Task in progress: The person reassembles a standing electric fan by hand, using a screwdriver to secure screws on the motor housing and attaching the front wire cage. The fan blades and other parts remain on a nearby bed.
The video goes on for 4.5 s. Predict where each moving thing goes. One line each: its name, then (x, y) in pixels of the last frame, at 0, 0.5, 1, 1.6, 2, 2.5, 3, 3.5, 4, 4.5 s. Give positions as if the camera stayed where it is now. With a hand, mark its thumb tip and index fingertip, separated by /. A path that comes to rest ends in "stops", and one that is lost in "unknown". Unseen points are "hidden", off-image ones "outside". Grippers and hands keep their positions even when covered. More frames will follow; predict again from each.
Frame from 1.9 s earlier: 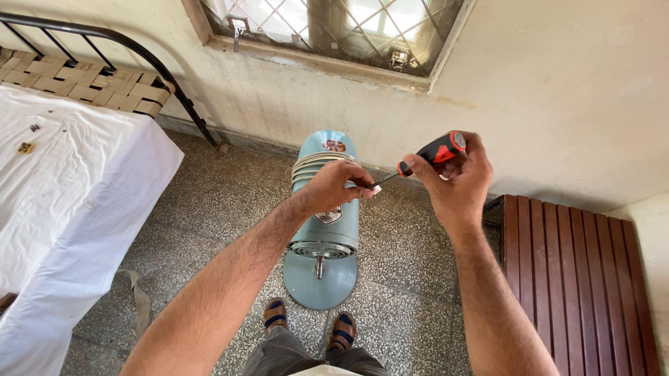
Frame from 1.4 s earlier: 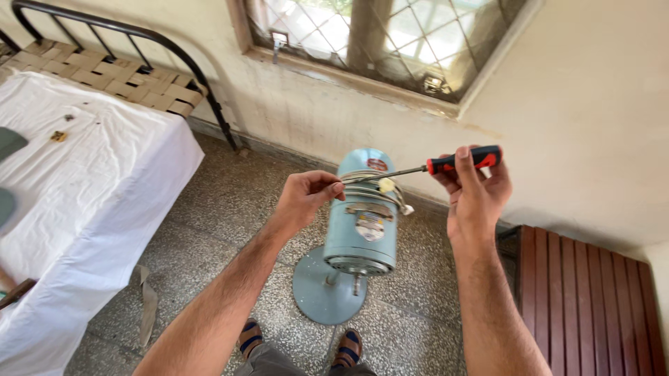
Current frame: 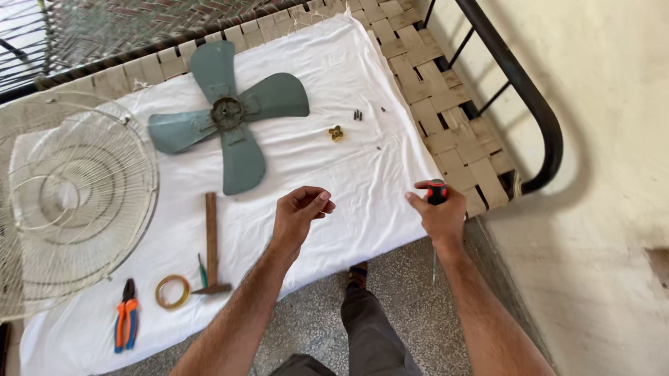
red and black screwdriver: (437, 198) (396, 171) (390, 162) (469, 207) outside outside outside outside outside outside
small metal screw: (378, 147) (378, 147) (376, 144) (450, 157) outside outside outside outside outside outside
left hand: (325, 195)/(327, 196) (328, 154)/(332, 158) (329, 152)/(334, 159) (430, 180)/(436, 178) outside outside outside outside outside outside
right hand: (408, 193)/(416, 187) (379, 167)/(385, 165) (376, 159)/(380, 161) (446, 186)/(449, 183) outside outside outside outside outside outside

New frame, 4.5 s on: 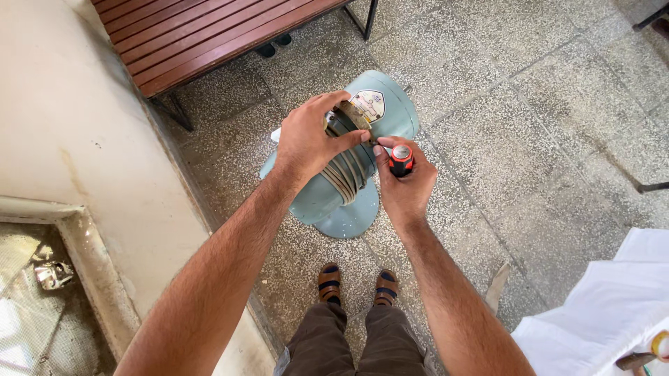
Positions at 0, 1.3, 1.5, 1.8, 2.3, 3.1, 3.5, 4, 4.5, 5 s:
red and black screwdriver: (400, 166) (392, 164) (390, 160) (389, 159) (392, 163) (427, 187) (456, 243) (522, 347) (486, 355) (389, 298)
left hand: (371, 140)/(346, 95) (370, 144)/(349, 95) (370, 142)/(349, 96) (368, 142)/(348, 96) (368, 141)/(347, 96) (375, 158)/(373, 123) (392, 241)/(399, 225) (415, 347)/(414, 329) (385, 367)/(380, 353) (338, 301)/(334, 291)
right hand: (379, 149)/(382, 141) (373, 151)/(378, 142) (371, 147)/(377, 140) (370, 147)/(379, 140) (368, 148)/(375, 144) (400, 173)/(406, 167) (430, 224)/(438, 220) (494, 338)/(498, 328) (461, 352)/(466, 344) (379, 301)/(382, 296)

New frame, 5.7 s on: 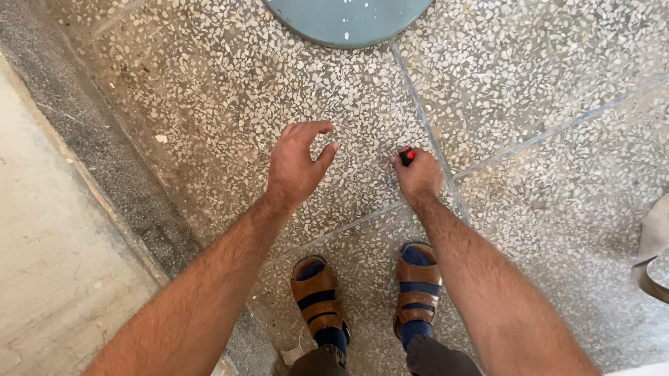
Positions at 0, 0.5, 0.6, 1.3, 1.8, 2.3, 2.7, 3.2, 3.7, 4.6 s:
red and black screwdriver: (408, 158) (544, 196) hidden hidden hidden hidden hidden hidden hidden hidden
left hand: (335, 147)/(330, 129) (250, 180)/(228, 133) unknown
right hand: (391, 159)/(403, 160) (487, 172)/(497, 168) outside unknown

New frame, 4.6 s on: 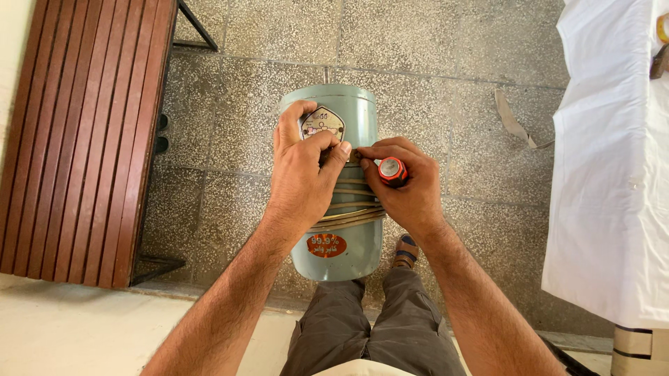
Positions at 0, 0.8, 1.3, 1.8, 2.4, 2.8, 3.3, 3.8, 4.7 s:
red and black screwdriver: (392, 174) (394, 166) (391, 167) (388, 167) (390, 170) (391, 166) (392, 163) (418, 155) (547, 88)
left hand: (347, 147)/(339, 150) (347, 148)/(339, 150) (346, 148)/(337, 151) (344, 148)/(337, 152) (344, 147)/(337, 149) (343, 146)/(336, 147) (343, 147)/(337, 149) (340, 149)/(331, 146) (391, 146)/(399, 134)
right hand: (365, 164)/(363, 151) (360, 159)/(366, 149) (359, 161)/(366, 151) (356, 159)/(364, 149) (358, 162)/(361, 149) (356, 162)/(361, 150) (357, 161)/(362, 149) (393, 152)/(392, 127) (603, 41)/(651, 2)

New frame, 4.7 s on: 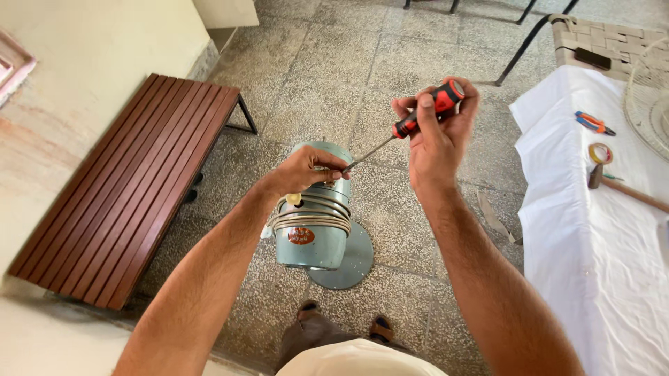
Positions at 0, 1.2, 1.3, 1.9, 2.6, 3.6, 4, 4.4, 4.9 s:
red and black screwdriver: (406, 126) (387, 126) (386, 127) (384, 125) (378, 128) (379, 122) (386, 127) (378, 135) (377, 140)
left hand: (339, 177)/(347, 169) (340, 177)/(347, 172) (338, 174)/(347, 171) (318, 144)/(329, 139) (340, 166)/(349, 159) (343, 167)/(350, 161) (344, 170)/(350, 164) (343, 173)/(350, 167) (344, 177)/(347, 169)
right hand: (423, 99)/(448, 81) (387, 115)/(411, 75) (386, 116)/(410, 76) (388, 112)/(412, 74) (390, 116)/(403, 77) (385, 112)/(398, 73) (373, 119)/(410, 88) (377, 129)/(392, 94) (373, 130)/(394, 112)

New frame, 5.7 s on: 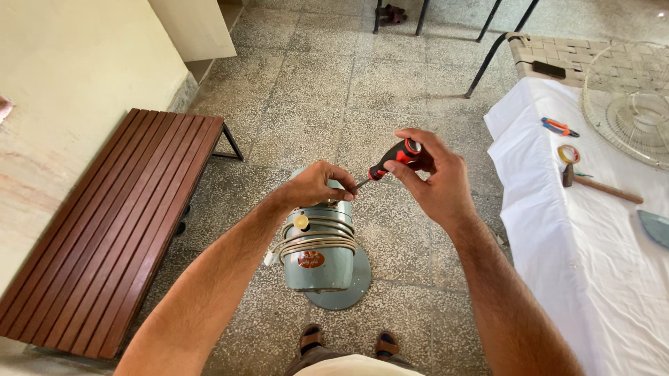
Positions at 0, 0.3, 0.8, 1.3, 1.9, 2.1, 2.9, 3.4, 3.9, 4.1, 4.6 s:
red and black screwdriver: (384, 167) (379, 166) (377, 168) (376, 171) (377, 175) (381, 174) (382, 175) (374, 177) (369, 173) stops
right hand: (387, 166)/(397, 134) (384, 165)/(390, 130) (378, 171)/(382, 139) (381, 175)/(392, 142) (372, 180)/(379, 148) (377, 175)/(391, 151) (377, 178)/(390, 147) (368, 180)/(378, 139) (366, 181)/(378, 141) (364, 176)/(370, 131) (367, 172)/(379, 131)

